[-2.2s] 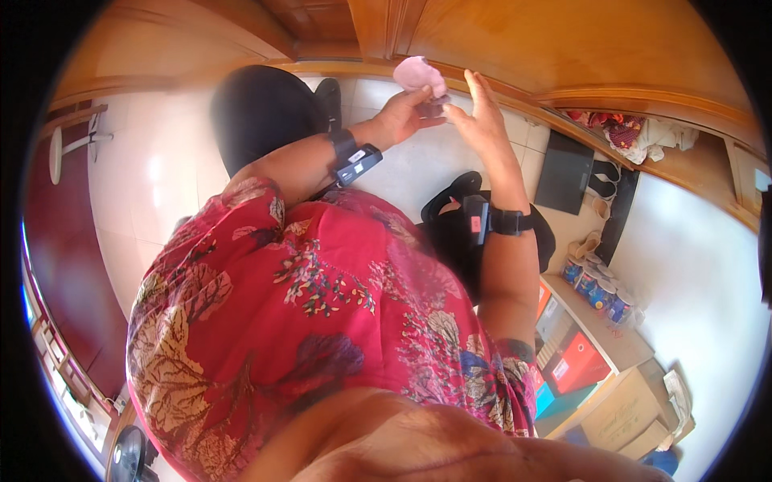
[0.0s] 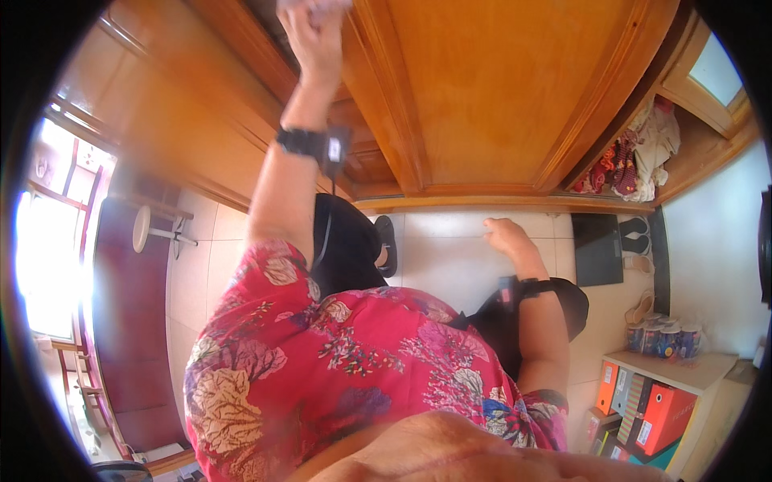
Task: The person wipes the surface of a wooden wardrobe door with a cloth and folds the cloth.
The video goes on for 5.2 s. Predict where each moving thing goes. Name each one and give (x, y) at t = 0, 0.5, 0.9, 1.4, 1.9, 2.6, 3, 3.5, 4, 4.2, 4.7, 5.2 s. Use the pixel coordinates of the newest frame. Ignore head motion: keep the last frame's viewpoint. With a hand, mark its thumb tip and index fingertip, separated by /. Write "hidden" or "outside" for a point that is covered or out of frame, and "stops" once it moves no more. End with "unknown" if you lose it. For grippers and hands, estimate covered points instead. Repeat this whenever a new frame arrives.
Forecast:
pink cloth: (321, 6) (369, 45) (400, 74) (429, 105) (419, 32) outside outside hidden hidden hidden hidden (489, 169)
left hand: (331, 0)/outside outside unknown
right hand: (486, 232)/(486, 220) (479, 228)/(480, 216) (477, 238)/(478, 226) (481, 235)/(480, 223) (477, 229)/(478, 225) (460, 234)/(463, 225) (459, 234)/(461, 229) (445, 234)/(449, 227) (443, 246)/(448, 240) (445, 246)/(450, 241) (487, 210)/(490, 210) (492, 179)/(490, 172)

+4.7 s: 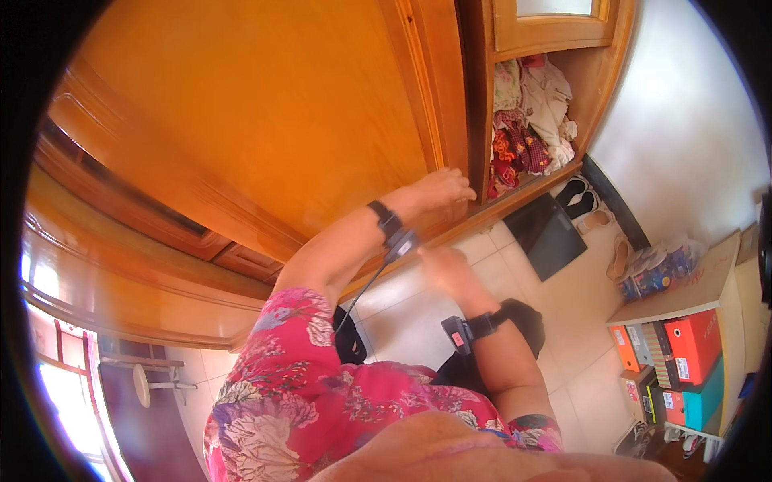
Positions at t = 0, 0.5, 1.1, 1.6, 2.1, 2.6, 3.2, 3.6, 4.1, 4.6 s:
pink cloth: hidden (405, 224) (420, 262) (427, 264) (423, 256) (398, 227) (482, 90) (475, 166) (498, 177) (499, 169)
left hand: (458, 200)/(472, 194) (407, 195)/(415, 202) (429, 236)/(432, 240) (435, 245)/(436, 243) (430, 233)/(438, 241) (375, 196)/(414, 194) (424, 229)/(437, 229) (412, 223)/(419, 215) stops
right hand: (423, 259)/(427, 256) (407, 234)/(403, 229) (483, 77)/(491, 27) (506, 59)/(474, 14) (479, 104)/(460, 83) (397, 236)/(395, 209) (483, 53)/(494, 33) (476, 168)/(478, 157) (493, 150)/(502, 155) (482, 151)/(505, 146)

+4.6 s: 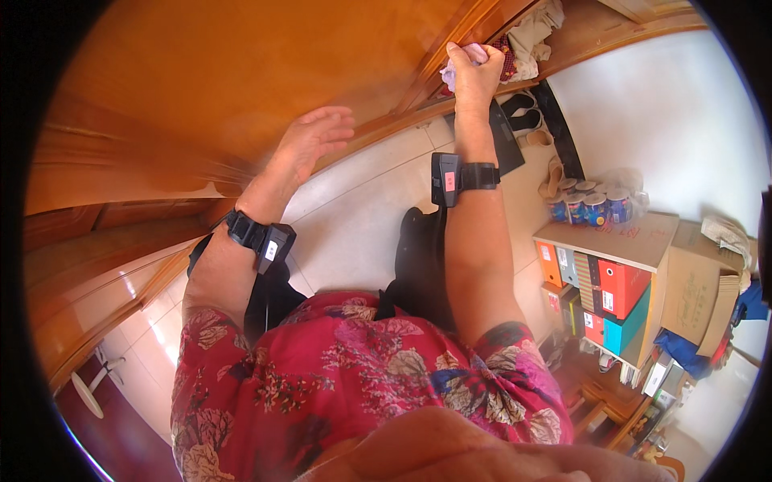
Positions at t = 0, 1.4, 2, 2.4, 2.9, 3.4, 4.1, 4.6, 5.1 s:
pink cloth: (460, 65) (486, 43) (441, 60) (433, 70) (431, 75) (415, 88) (350, 127) (359, 124) (337, 132)
left hand: (341, 115)/(351, 108) (340, 118)/(351, 111) (342, 117)/(353, 111) (341, 118)/(352, 113) (343, 122)/(352, 116) (365, 146)/(371, 145) (361, 122)/(368, 108) (356, 105)/(365, 98) outside
right hand: (445, 41)/(472, 42) (493, 33)/(505, 25) (436, 47)/(454, 42) (435, 54)/(447, 50) (435, 65)/(447, 56) (434, 66)/(449, 62) (353, 120)/(352, 118) (451, 71)/(450, 58) (521, 77)/(528, 63)

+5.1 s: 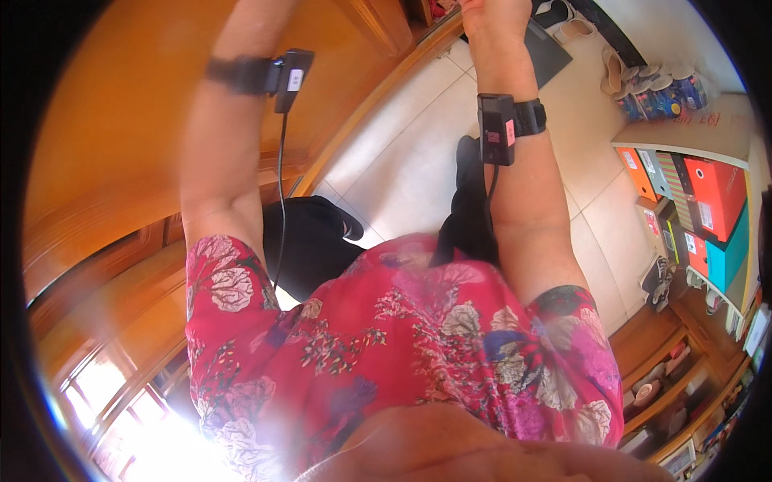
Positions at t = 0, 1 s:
pink cloth: (348, 91) (350, 107)
left hand: outside (367, 112)/(377, 91)

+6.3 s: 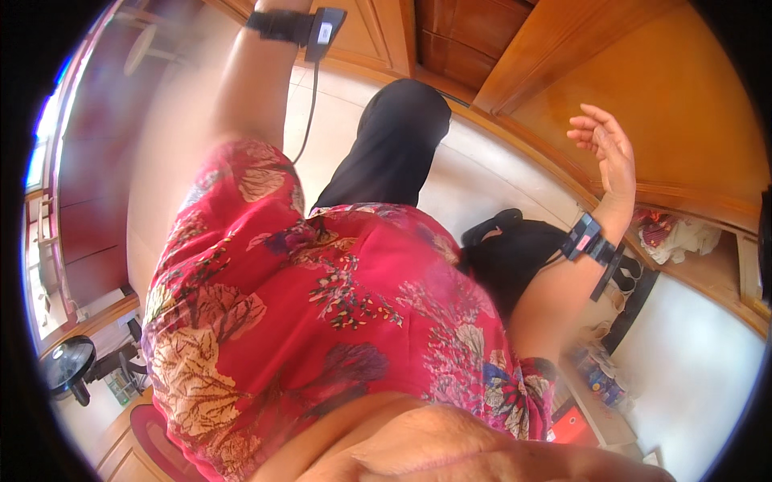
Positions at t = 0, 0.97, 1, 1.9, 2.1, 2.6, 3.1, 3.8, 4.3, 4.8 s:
pink cloth: hidden (383, 94) (382, 97) (374, 140) (350, 136) (286, 125) (337, 141) hidden hidden (237, 117)
right hand: (595, 117)/(581, 101) (384, 175)/(382, 169) (384, 176)/(381, 171) (384, 217)/(378, 214) (381, 229)/(375, 228) (382, 247)/(372, 243) (380, 244)/(373, 242) (389, 223)/(381, 222) (383, 229)/(377, 228) (371, 248)/(362, 244)

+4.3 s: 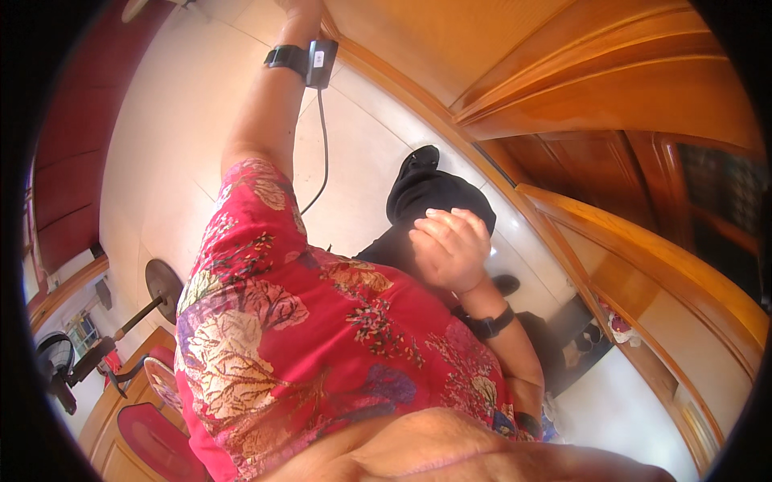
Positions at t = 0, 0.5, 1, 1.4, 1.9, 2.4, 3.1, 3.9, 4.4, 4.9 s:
pink cloth: hidden (292, 23) (316, 48) (403, 101) (466, 102) (491, 11) (441, 51) outside outside (463, 9)
left hand: outside (307, 22)/(294, 11) (335, 59)/(324, 49) (401, 109)/(409, 111) (465, 99)/(460, 93) outside (451, 71)/(450, 39) outside outside (430, 5)/outside
right hand: (422, 237)/(417, 234) (403, 252)/(398, 247) (397, 256)/(389, 250) (415, 234)/(411, 231) (447, 188)/(446, 182) (456, 187)/(455, 183) (459, 178)/(458, 170) (469, 174)/(468, 165) stops

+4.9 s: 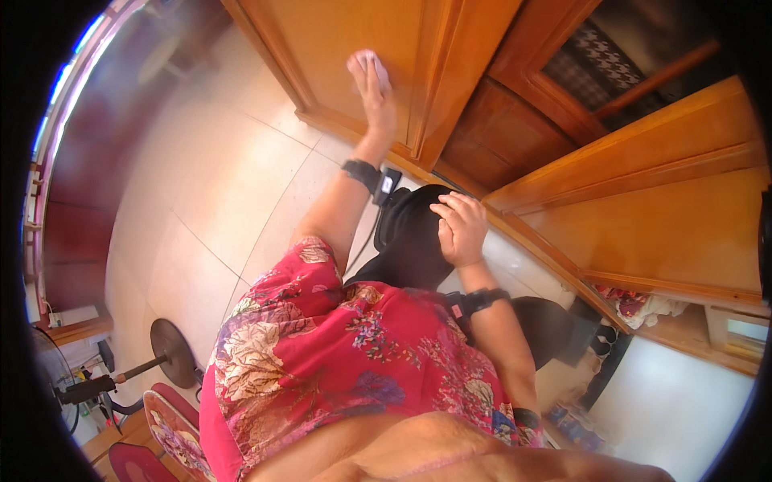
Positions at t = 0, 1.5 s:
pink cloth: (369, 67) outside
left hand: (341, 73)/(328, 58) outside

